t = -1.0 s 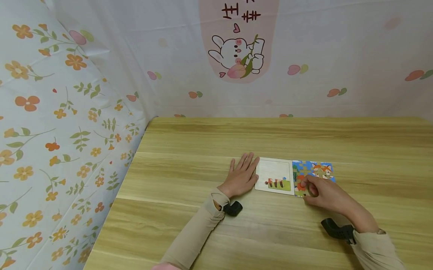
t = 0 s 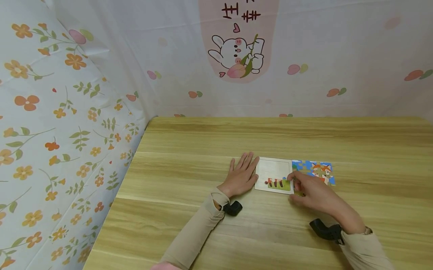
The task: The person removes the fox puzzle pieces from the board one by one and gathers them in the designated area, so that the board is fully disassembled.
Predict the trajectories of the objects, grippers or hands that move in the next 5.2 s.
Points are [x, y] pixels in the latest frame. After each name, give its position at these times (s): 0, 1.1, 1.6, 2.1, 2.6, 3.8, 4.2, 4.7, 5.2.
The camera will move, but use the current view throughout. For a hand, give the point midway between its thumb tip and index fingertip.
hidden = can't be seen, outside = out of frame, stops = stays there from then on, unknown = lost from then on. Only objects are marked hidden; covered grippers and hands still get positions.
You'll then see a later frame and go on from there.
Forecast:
right hand: [292, 191] [280, 184] stops

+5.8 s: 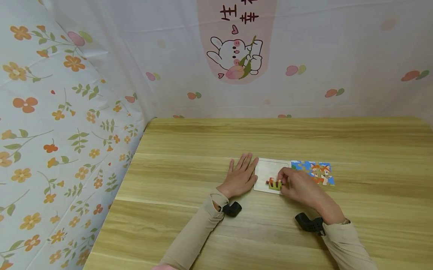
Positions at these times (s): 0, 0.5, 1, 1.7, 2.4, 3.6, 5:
puzzle piece with fox legs: [275, 184] [283, 181] [295, 179] [315, 181] [318, 189] [315, 192] [312, 192]
right hand: [284, 185] [294, 182] [305, 180] [326, 183] [328, 191] [325, 194] [324, 193]

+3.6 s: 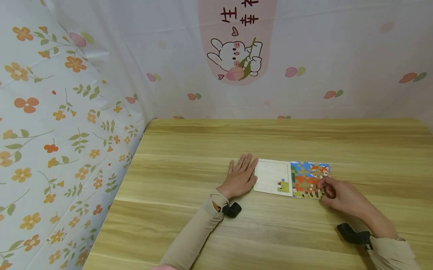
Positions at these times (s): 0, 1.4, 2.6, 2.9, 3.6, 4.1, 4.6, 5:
right hand: [324, 195] [324, 194] [311, 191] [301, 191] [290, 189] stops

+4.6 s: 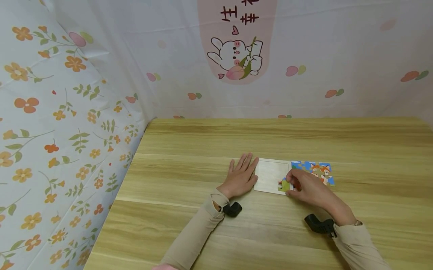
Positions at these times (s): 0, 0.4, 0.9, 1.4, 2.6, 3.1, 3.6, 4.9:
green grass corner puzzle piece: [285, 186] [284, 186] [285, 185] [288, 186] [303, 189] [315, 189] [326, 189] [337, 193]
right hand: [290, 189] [290, 189] [291, 189] [294, 190] [310, 193] [322, 193] [332, 191] [343, 195]

